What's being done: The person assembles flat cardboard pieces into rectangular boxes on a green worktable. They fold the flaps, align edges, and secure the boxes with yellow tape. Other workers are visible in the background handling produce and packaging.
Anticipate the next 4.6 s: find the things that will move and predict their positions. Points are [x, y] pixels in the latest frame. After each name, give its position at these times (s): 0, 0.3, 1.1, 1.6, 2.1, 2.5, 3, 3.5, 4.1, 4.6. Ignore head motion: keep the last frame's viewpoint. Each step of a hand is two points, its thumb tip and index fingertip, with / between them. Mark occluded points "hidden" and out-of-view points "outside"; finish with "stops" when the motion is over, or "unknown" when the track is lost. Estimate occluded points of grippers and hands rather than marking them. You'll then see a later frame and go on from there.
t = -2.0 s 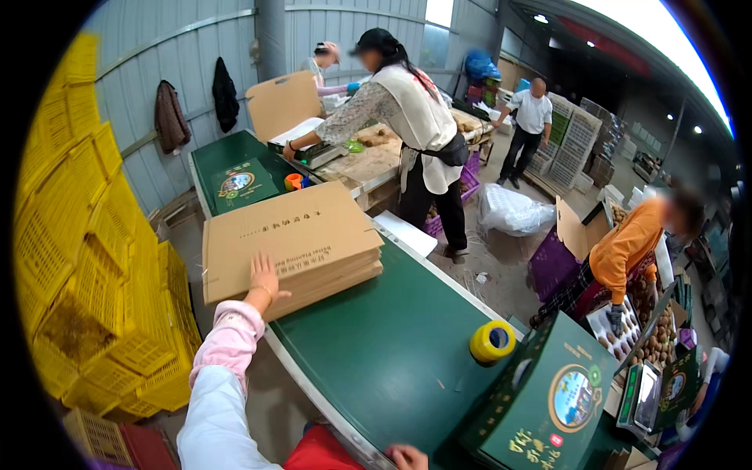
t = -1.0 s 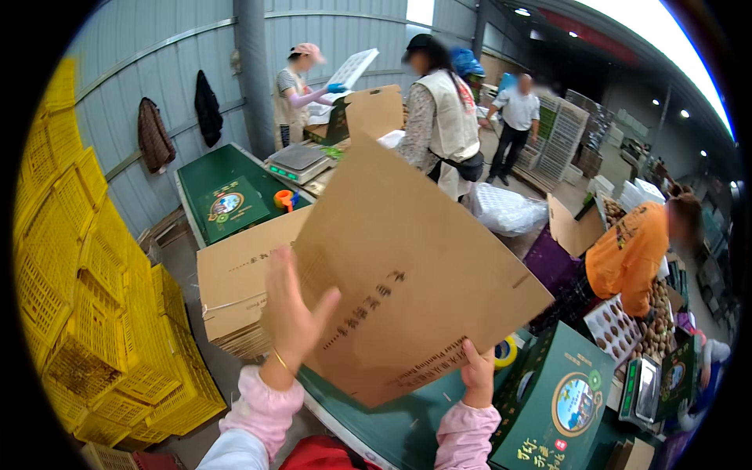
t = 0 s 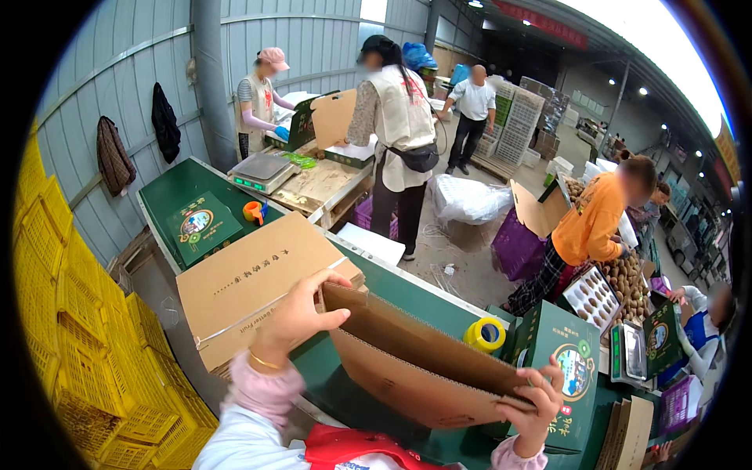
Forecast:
brown cardboard box with printed text: [421, 364] [409, 354] [410, 315] [411, 312] [425, 321] [443, 343] [567, 437] outside outside outside
left hand: [344, 312]/[341, 292] [335, 295]/[330, 292] [349, 258]/[328, 220] [357, 316]/[363, 271] [363, 323]/[371, 291] [394, 337]/[391, 298] [622, 469]/[627, 449] [604, 334]/[608, 303] [493, 378]/[480, 388] [500, 384]/[498, 391]
right hand: [493, 405]/[516, 391] [473, 392]/[500, 386] [493, 309]/[488, 318] [474, 329]/[492, 297] [425, 341]/[429, 279] [452, 367]/[460, 306] outside/[604, 469] unknown

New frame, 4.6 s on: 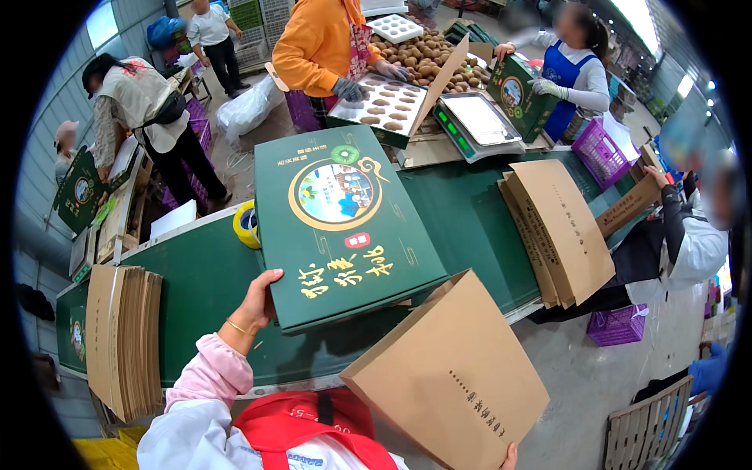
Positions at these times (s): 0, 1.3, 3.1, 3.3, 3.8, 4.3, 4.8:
brown cardboard box with printed text: [452, 374] [462, 343] [459, 349] [453, 339] [445, 353] [471, 316] [457, 314]
green kiwi gift box: [343, 221] [329, 216] [349, 209] [353, 201] [355, 205] [341, 215] [337, 227]
left hand: [278, 268]/[296, 272] [285, 262]/[308, 267] [335, 310]/[345, 299] [324, 299]/[316, 300] [302, 150]/[283, 157] [298, 167]/[298, 164] [296, 177]/[301, 165]
right hand: [515, 443]/[504, 440] [550, 403]/[544, 399] [530, 428]/[517, 432] [510, 434]/[503, 435] [505, 451]/[492, 447] [555, 392]/[540, 380] [554, 379]/[540, 373]

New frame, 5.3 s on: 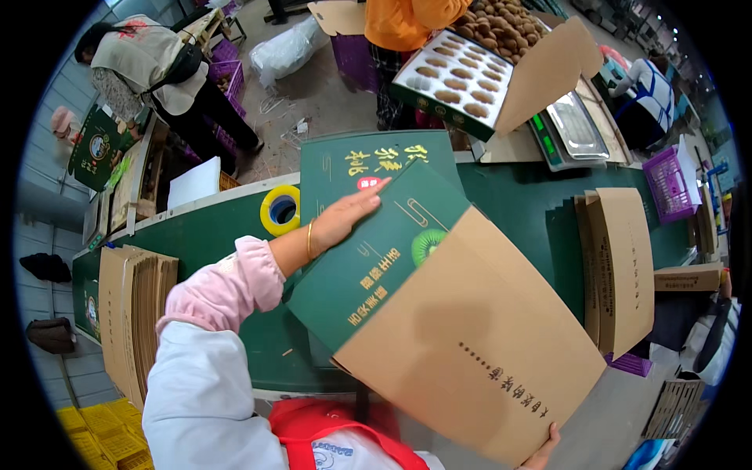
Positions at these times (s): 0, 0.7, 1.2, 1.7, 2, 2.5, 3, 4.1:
brown cardboard box with printed text: [472, 335] [457, 310] [455, 455] [436, 437] [441, 444] [424, 446] [506, 388] [618, 259]
green kiwi gift box: [388, 261] [584, 381] [453, 458] [444, 435] [446, 438] hidden hidden hidden
left hand: [378, 214]/[383, 188] outside/[565, 418] outside/[328, 458] outside/[315, 441] [337, 469]/[340, 450] outside/[358, 462] [371, 408]/[358, 348] [379, 232]/[361, 210]
right hand: [556, 422]/[542, 416] [438, 379]/[425, 369] [578, 432]/[583, 387] [580, 413]/[562, 396] [579, 409]/[604, 363] [446, 461]/[463, 416] [551, 424]/[594, 375] [637, 326]/[643, 333]

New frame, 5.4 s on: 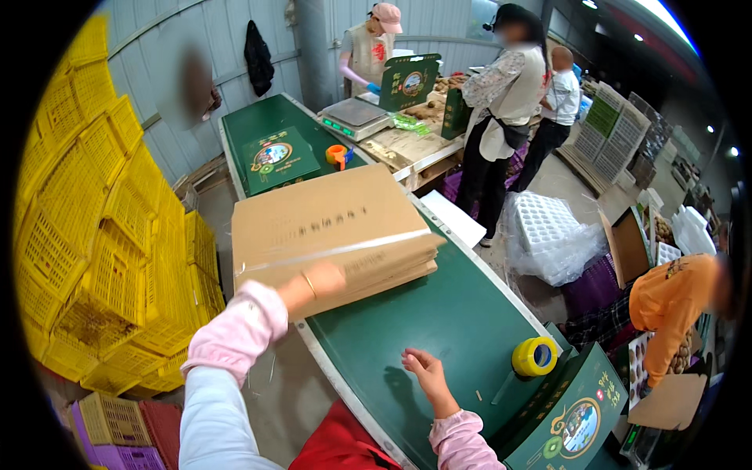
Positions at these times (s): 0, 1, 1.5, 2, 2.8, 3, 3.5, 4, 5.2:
brown cardboard box with printed text: [329, 233] [310, 265] [297, 257] [328, 244] [371, 304] [433, 336] [511, 330] [482, 345] [443, 228]
white plastic strap: [341, 249] [327, 264] [312, 278] [329, 256] [285, 268] [337, 232] [338, 269] [336, 283] [365, 318]
stack of flat brown cardboard: [335, 244] [335, 244] [335, 244] [335, 244] [335, 244] [335, 244] [335, 244] [321, 255] [335, 234]
left hand: [338, 285]/[333, 283] [311, 274]/[310, 273] [431, 242]/[432, 241] [431, 217]/[431, 221] [399, 218]/[399, 213] [301, 234]/[303, 228] [250, 306]/[245, 310] [264, 340]/[243, 335] [273, 358]/[271, 356]
right hand: [410, 355]/[407, 348] [406, 280]/[400, 282] [412, 283]/[406, 281] [402, 296]/[395, 299] [414, 402]/[405, 401] [506, 411]/[499, 407] [551, 416]/[570, 406] [509, 424]/[502, 428] [458, 281]/[450, 274]

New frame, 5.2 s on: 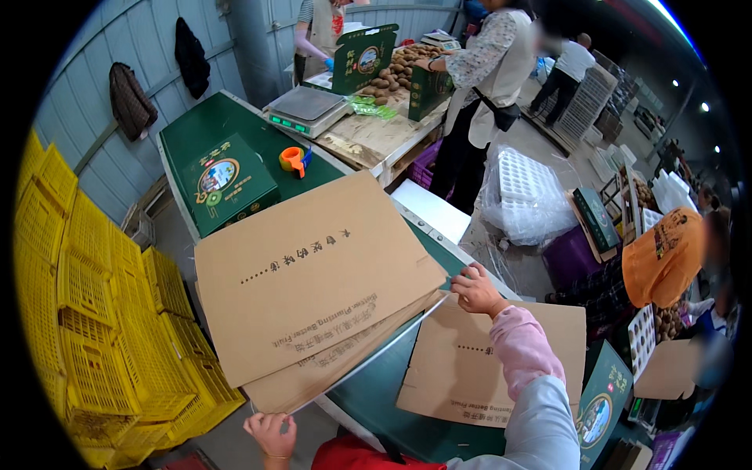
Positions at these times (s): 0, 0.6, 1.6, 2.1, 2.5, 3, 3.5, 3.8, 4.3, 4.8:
brown cardboard box with printed text: [488, 358] [488, 358] [590, 430] [506, 429] outside outside outside outside [501, 422] [491, 422]
white plastic strap: [370, 358] [384, 360] [357, 429] outside stops
stack of flat brown cardboard: [320, 288] [337, 312] stops
left hand: [287, 420]/[285, 421] [320, 420]/[310, 405] [482, 381]/[471, 322] [483, 293]/[460, 261] [480, 421]/[466, 378] outside outside outside [439, 416]/[446, 411] [436, 414]/[423, 418]
right hand: [461, 296]/[452, 292] [438, 334]/[437, 324] [550, 447]/[555, 438] outside/[547, 462] outside outside [588, 469]/[582, 467] [596, 449]/[587, 450] outside [524, 465]/[583, 443]

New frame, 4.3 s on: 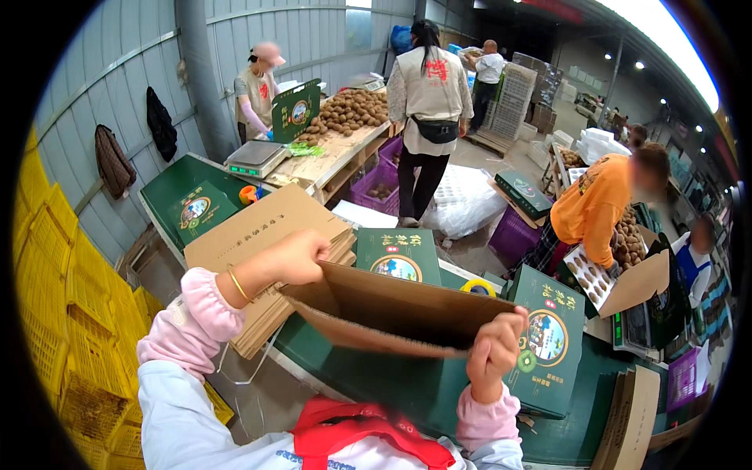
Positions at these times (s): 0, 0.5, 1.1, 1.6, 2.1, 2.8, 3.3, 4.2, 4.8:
brown cardboard box with printed text: [394, 311] [391, 319] [390, 313] [399, 324] [415, 315] [404, 327] [397, 347] [484, 334] outside
left hand: [313, 273]/[311, 261] [310, 271]/[294, 262] [308, 271]/[291, 269] [317, 324]/[302, 305] [350, 293]/[318, 221] [327, 310]/[336, 296] [316, 357]/[331, 332] [406, 331]/[415, 246] [494, 356]/[487, 360]
right hand: [489, 339]/[487, 344] [433, 354]/[486, 318] [443, 344]/[473, 338] [446, 381]/[478, 376] [475, 376]/[494, 372] [495, 325]/[511, 295] [507, 364]/[495, 345] [505, 388]/[543, 314] outside

